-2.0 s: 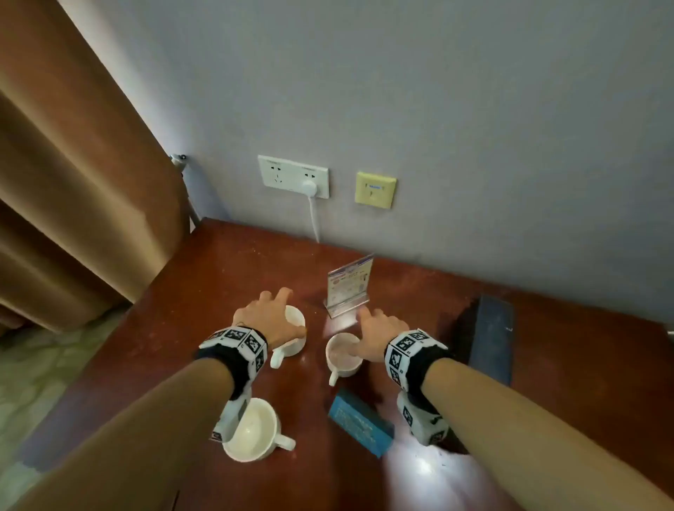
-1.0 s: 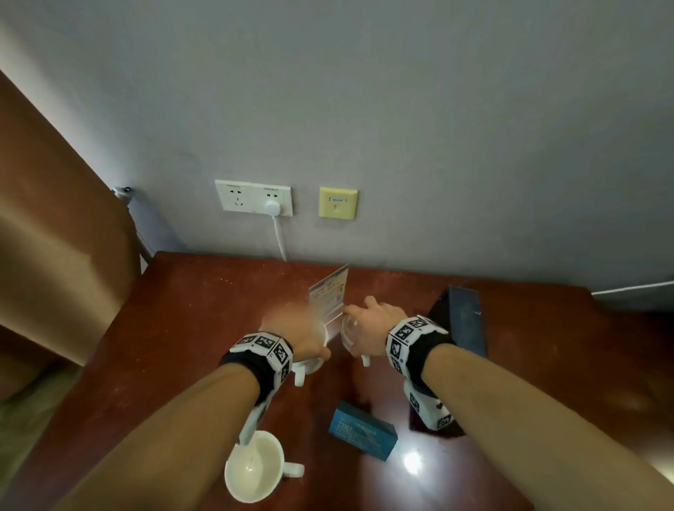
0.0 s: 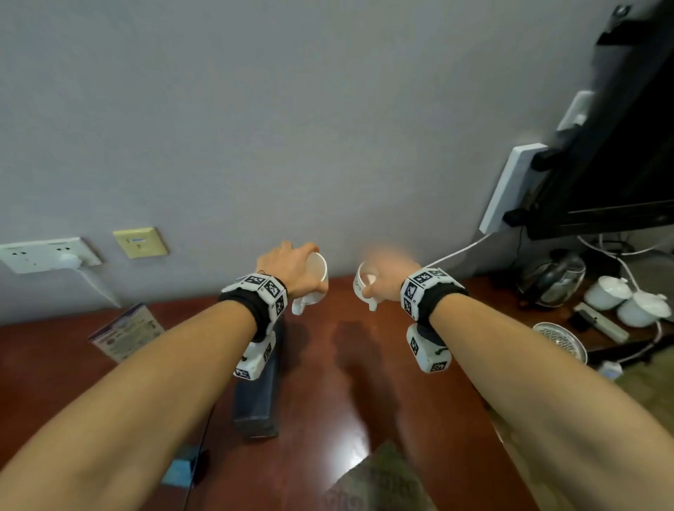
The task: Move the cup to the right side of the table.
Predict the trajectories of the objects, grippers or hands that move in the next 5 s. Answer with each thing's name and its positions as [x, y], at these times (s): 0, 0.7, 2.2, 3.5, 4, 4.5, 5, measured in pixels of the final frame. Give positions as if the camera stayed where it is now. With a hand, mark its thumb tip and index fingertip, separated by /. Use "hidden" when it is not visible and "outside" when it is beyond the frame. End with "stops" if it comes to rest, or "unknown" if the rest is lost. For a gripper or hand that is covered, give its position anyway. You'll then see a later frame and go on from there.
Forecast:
large white mug: [314, 279] [381, 283] [337, 301] stops
small white cup: [365, 284] [412, 292] [402, 291] stops
clear acrylic sign stand: [127, 333] [127, 333] [127, 333] [127, 333] [127, 333] [108, 371] [78, 424]
left hand: [326, 284]/[318, 254] [384, 293]/[381, 265] [341, 263]/[326, 250] [36, 429]/[15, 417] [37, 451]/[17, 445] [23, 496]/[7, 484] outside/[20, 498]
right hand: [364, 292]/[368, 261] [413, 300]/[413, 277] [376, 267]/[382, 255] [123, 377]/[115, 334] [106, 366]/[103, 325] [82, 373]/[97, 351] [32, 435]/[56, 403]

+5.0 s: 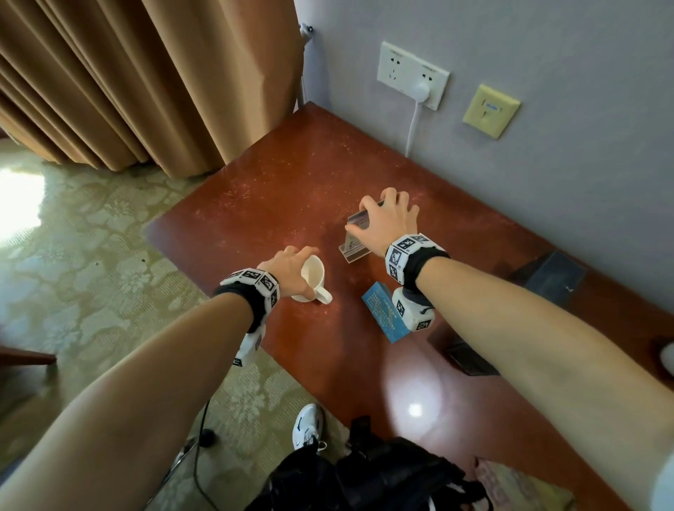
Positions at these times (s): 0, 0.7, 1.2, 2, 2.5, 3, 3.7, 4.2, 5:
large white mug: [309, 279] [317, 237] [405, 194] outside outside outside outside outside outside
clear acrylic sign stand: [359, 234] [372, 220] [471, 194] outside outside outside outside outside outside
left hand: [315, 298]/[316, 253] [331, 249]/[322, 207] [424, 212]/[420, 154] outside outside outside outside outside outside
right hand: [349, 223]/[366, 211] [358, 205]/[378, 192] [467, 169]/[496, 164] outside outside outside outside outside outside

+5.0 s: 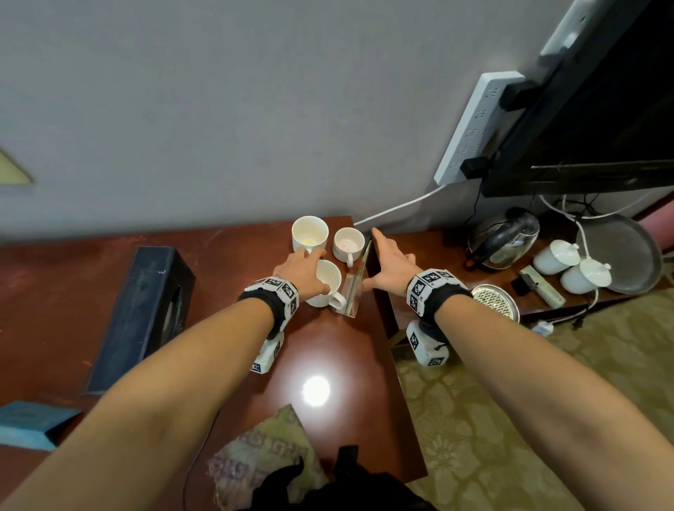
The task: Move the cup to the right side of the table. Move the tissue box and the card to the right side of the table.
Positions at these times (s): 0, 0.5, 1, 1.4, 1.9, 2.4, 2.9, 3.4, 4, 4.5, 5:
dark tissue box: [142, 316] [142, 316] [142, 316] [142, 316] [143, 323] [127, 327] [151, 325] [281, 348] [374, 380] stops
blue folded card: [37, 425] [37, 425] [37, 425] [37, 425] [37, 425] [38, 438] [68, 412] [217, 363] [330, 375] [329, 369] [321, 371]
left hand: [327, 289]/[323, 253] [255, 282]/[245, 251] [115, 348]/[96, 312] [59, 374]/[43, 338] [29, 402]/[15, 368] [49, 429]/[21, 390] [79, 409]/[57, 368] [226, 368]/[220, 321] [338, 386]/[330, 339] [336, 389]/[330, 334] [324, 385]/[321, 333]
right hand: [355, 285]/[375, 229] [305, 268]/[311, 226] [169, 324]/[175, 276] [100, 345]/[152, 283] [96, 346]/[151, 283] [86, 346]/[135, 280] [124, 341]/[175, 294] [259, 369]/[301, 327] [366, 407]/[406, 370] [366, 396]/[410, 358] [362, 386]/[403, 344]

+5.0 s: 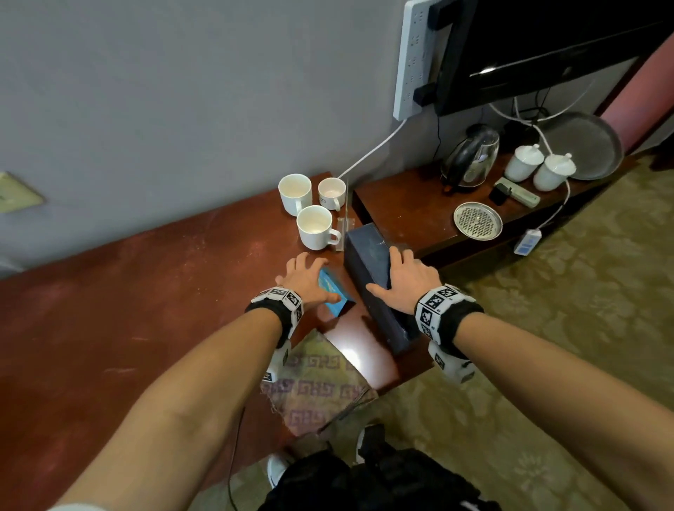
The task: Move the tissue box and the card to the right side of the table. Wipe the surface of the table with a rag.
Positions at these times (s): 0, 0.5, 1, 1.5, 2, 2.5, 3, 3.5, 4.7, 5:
patterned rag: [317, 382] [317, 382] [310, 381] [314, 377] [307, 369] [294, 383] [255, 327] [265, 353] [251, 345] [270, 407]
left hand: [338, 297]/[326, 260] [297, 348]/[286, 312] [267, 395]/[242, 362] [245, 389]/[215, 357] [241, 405]/[218, 361] [215, 389]/[194, 356] [197, 386]/[177, 359] [199, 404]/[179, 373] [195, 424]/[177, 381] [187, 429]/[170, 378]
right hand: [368, 283]/[394, 245] [321, 321]/[327, 284] [290, 397]/[292, 361] [282, 393]/[286, 356] [271, 376]/[277, 341] [262, 400]/[266, 363] [217, 331]/[229, 301] [228, 362]/[235, 329] [214, 356]/[220, 326] [237, 438]/[230, 401]

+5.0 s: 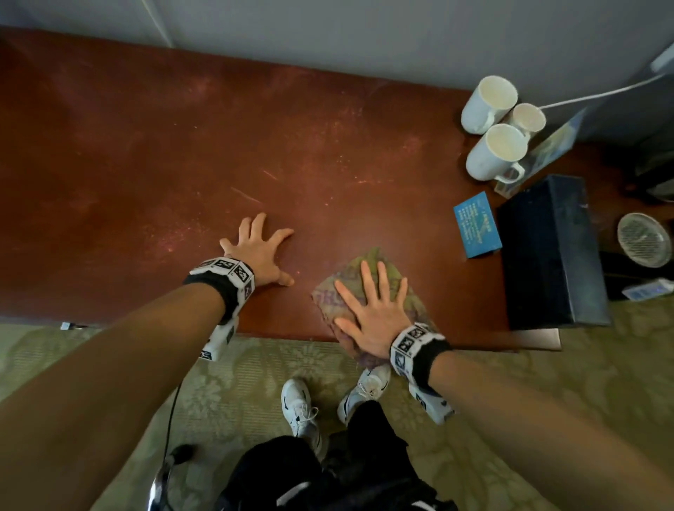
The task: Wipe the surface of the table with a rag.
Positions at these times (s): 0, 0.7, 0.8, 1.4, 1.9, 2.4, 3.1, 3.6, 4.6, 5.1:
patterned rag: [371, 306] [389, 238] [395, 256] [359, 313] [355, 229] [348, 316] [350, 238] [325, 301] [415, 193] [407, 149]
left hand: [295, 283]/[292, 229] [295, 282]/[290, 229] [295, 283]/[290, 230] [265, 278]/[266, 224] [266, 278]/[264, 224] [266, 277]/[264, 223] [266, 277]/[264, 223] [266, 277]/[263, 223] [314, 191]/[306, 150] [314, 178]/[312, 137]
right hand: [337, 316]/[338, 280] [364, 227]/[368, 203] [371, 245]/[375, 219] [325, 317]/[345, 287] [335, 221]/[345, 199] [317, 335]/[327, 300] [334, 231]/[344, 206] [292, 312]/[299, 280] [417, 168]/[427, 162] [397, 130]/[397, 120]

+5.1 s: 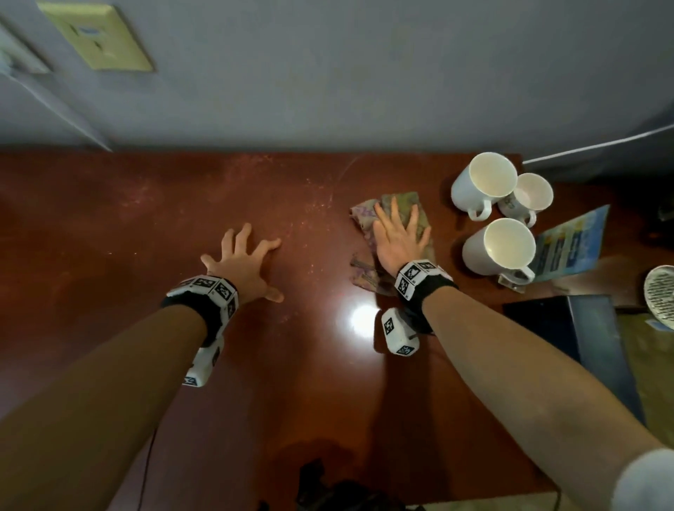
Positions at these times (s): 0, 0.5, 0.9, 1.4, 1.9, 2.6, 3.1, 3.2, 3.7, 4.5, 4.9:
patterned rag: [391, 240] [391, 288] [396, 205] [351, 248] [366, 196] [359, 274] [332, 194] [324, 210] [331, 244] [310, 277] [307, 205]
left hand: [284, 299]/[277, 241] [281, 283]/[283, 211] [278, 278]/[281, 210] [278, 278]/[280, 210] [278, 277]/[280, 210] [279, 277]/[279, 210] [256, 278]/[242, 215] [250, 281]/[237, 217] [247, 284]/[233, 225] [233, 289]/[213, 226] [234, 287]/[214, 229]
right hand: [377, 222]/[376, 204] [381, 263]/[395, 241] [371, 186]/[393, 166] [326, 241]/[321, 216] [340, 177]/[350, 157] [335, 260]/[337, 235] [300, 187]/[307, 161] [292, 205]/[296, 180] [302, 232]/[304, 206] [276, 281]/[270, 255] [274, 200]/[278, 174]

